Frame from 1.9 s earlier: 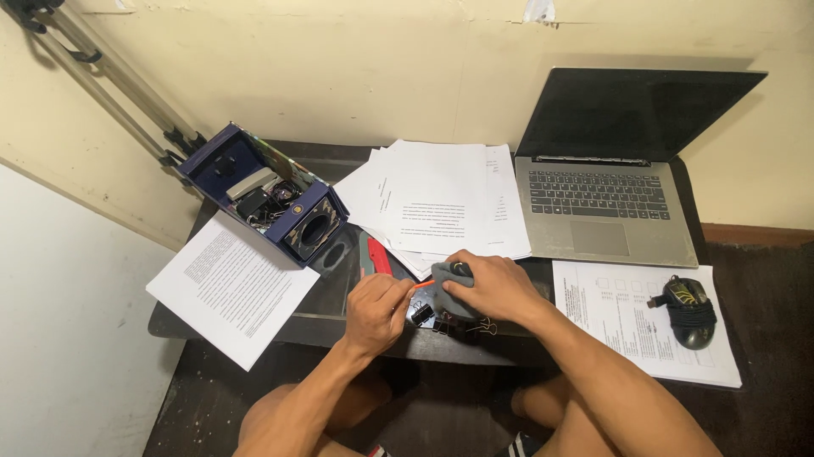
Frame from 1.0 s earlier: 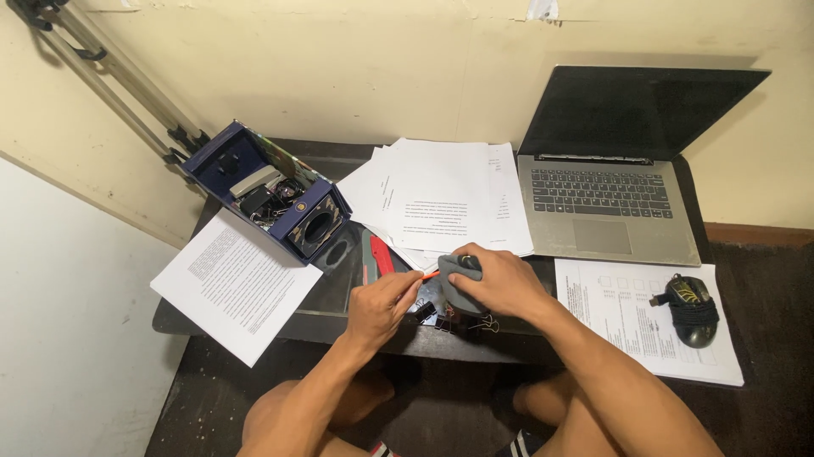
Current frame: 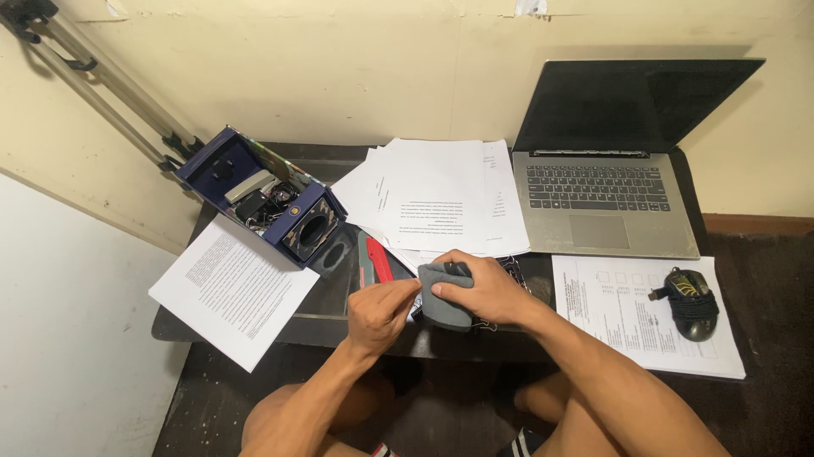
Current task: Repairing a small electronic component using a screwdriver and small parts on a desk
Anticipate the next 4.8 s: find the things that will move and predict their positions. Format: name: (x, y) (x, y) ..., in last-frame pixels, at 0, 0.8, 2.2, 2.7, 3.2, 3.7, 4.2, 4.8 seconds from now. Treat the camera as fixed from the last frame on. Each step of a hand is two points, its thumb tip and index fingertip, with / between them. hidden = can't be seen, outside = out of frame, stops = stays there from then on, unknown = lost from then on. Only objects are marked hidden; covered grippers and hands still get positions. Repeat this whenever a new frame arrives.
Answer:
orange pen: hidden (424, 282) hidden (419, 279) (428, 291) (429, 292) (431, 278) (438, 269)
gray cleaning sponge: (445, 296) (449, 286) (447, 301) (448, 302) (453, 289) (453, 290) (458, 276) (462, 283)
left hand: (417, 289)/(423, 288) (415, 293)/(421, 293) (417, 299)/(422, 298) (415, 299)/(421, 297) (422, 308)/(430, 309) (419, 307)/(428, 309) (418, 297)/(426, 296) (436, 304)/(438, 295)
right hand: (433, 288)/(431, 265) (440, 286)/(439, 262) (435, 295)/(425, 275) (434, 297)/(426, 277) (443, 288)/(439, 269) (442, 287)/(440, 265) (447, 271)/(446, 251) (454, 280)/(439, 262)

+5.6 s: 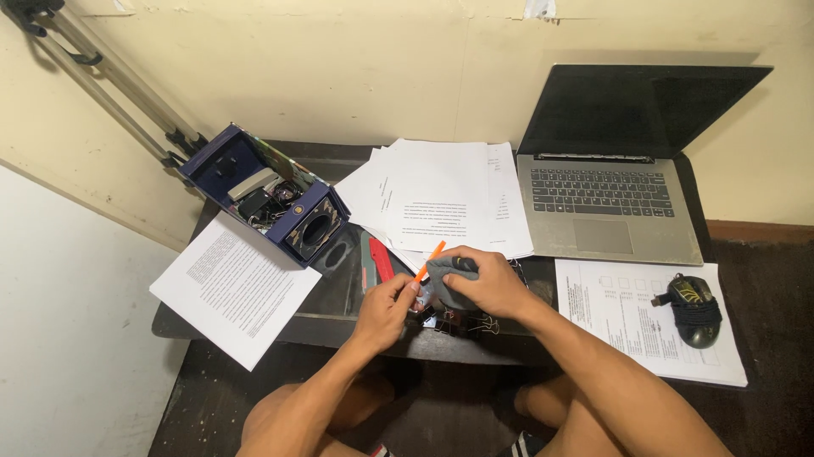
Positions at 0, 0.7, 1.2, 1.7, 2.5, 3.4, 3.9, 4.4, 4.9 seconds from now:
orange pen: (429, 264) (435, 273) (424, 295) (427, 289) (421, 295) (432, 285) (421, 271) (391, 269) (405, 275)
gray cleaning sponge: (452, 282) (442, 293) (443, 288) (445, 278) (439, 288) (462, 274) (464, 278) (446, 300) (441, 292)
left hand: (416, 283)/(423, 296) (420, 296)/(413, 309) (421, 298)/(416, 311) (424, 300)/(417, 312) (419, 299)/(414, 312) (421, 301)/(414, 313) (400, 272)/(412, 277) (387, 265)/(400, 272) (427, 302)/(431, 298)
right hand: (445, 279)/(435, 255) (437, 306)/(439, 282) (436, 293)/(434, 271) (440, 287)/(439, 271) (433, 295)/(431, 275) (449, 275)/(453, 250) (450, 277)/(452, 258) (434, 301)/(434, 277) (436, 301)/(433, 277)

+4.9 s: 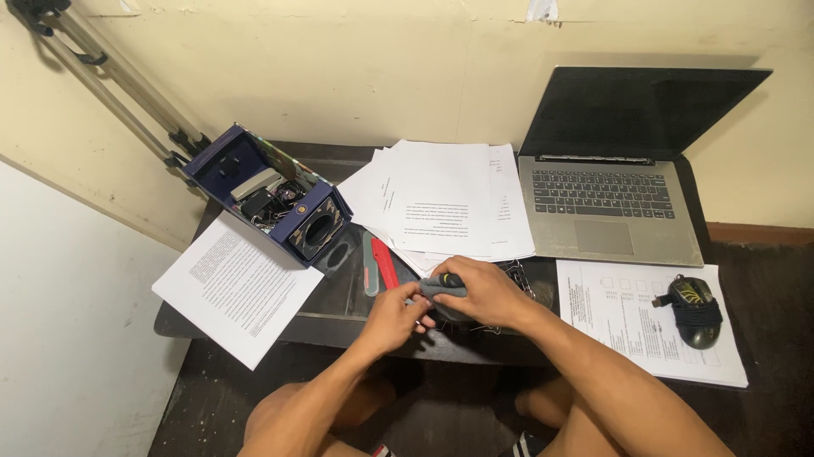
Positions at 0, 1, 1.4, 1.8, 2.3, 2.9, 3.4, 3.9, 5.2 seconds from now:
orange pen: (408, 274) (436, 287) (429, 283) (422, 292) (424, 289) (426, 286) (432, 276) (433, 272) (414, 229)
gray cleaning sponge: (444, 291) (452, 273) (447, 271) (443, 285) (440, 287) (445, 280) (439, 293) (439, 293) hidden
left hand: (429, 302)/(434, 297) (430, 302)/(436, 294) (421, 297)/(427, 294) (422, 297)/(427, 294) (421, 297)/(428, 290) (421, 298)/(428, 288) (418, 299)/(426, 290) (419, 300)/(425, 293) (409, 252)/(410, 242)
right hand: (439, 299)/(437, 276) (448, 282)/(445, 261) (444, 280)/(443, 260) (442, 296)/(438, 273) (436, 297)/(436, 271) (443, 288)/(441, 269) (434, 302)/(432, 276) (433, 303)/(432, 276) unknown

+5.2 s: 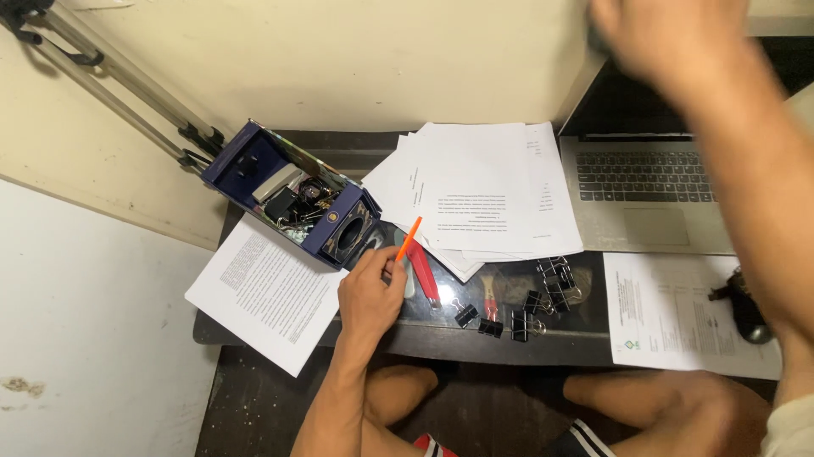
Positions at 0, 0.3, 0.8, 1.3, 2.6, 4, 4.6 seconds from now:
orange pen: (407, 241) (448, 233) (472, 237) (498, 241) (502, 227) (452, 222) (383, 221)
gray cleaning sponge: hidden (536, 227) (516, 243) (525, 237) (532, 229) (527, 233) (525, 235)
left hand: (403, 266)/(404, 255) (437, 251)/(440, 244) (488, 242)/(486, 244) (493, 248)/(490, 248) (490, 234)/(495, 242) (441, 231)/(441, 229) (278, 224)/(277, 225)

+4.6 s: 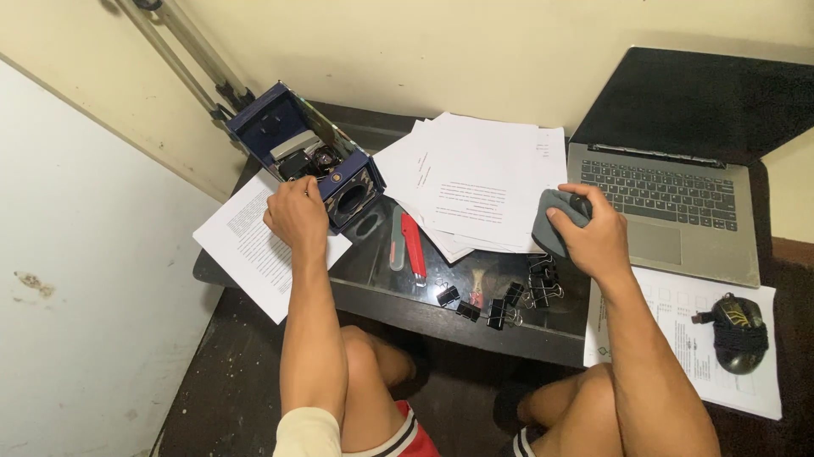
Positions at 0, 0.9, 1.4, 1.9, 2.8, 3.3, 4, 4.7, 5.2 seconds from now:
orange pen: (416, 189) (320, 177) stops
gray cleaning sponge: (558, 221) (573, 217) (559, 222) (552, 228) (533, 263) (523, 249) (528, 273) (531, 252) (535, 235)
black binder clip: (448, 296) hidden hidden (474, 263) (512, 226) (502, 217) (511, 225) (506, 217) (507, 228)
left hand: (314, 182)/(312, 184) (463, 284)/(459, 271) (445, 274)/(444, 271) (462, 258)/(469, 247) (492, 228)/(490, 205) (490, 236)/(492, 220) (496, 232)/(497, 217) (494, 230)/(498, 230) (499, 227)/(491, 233)
right hand: (549, 216)/(561, 190) (567, 214)/(582, 190) (556, 219)/(565, 193) (549, 222)/(549, 198) (515, 243)/(518, 220) (511, 228)/(518, 215) (503, 246)/(498, 233) (517, 223)/(525, 213) (523, 232)/(540, 193)

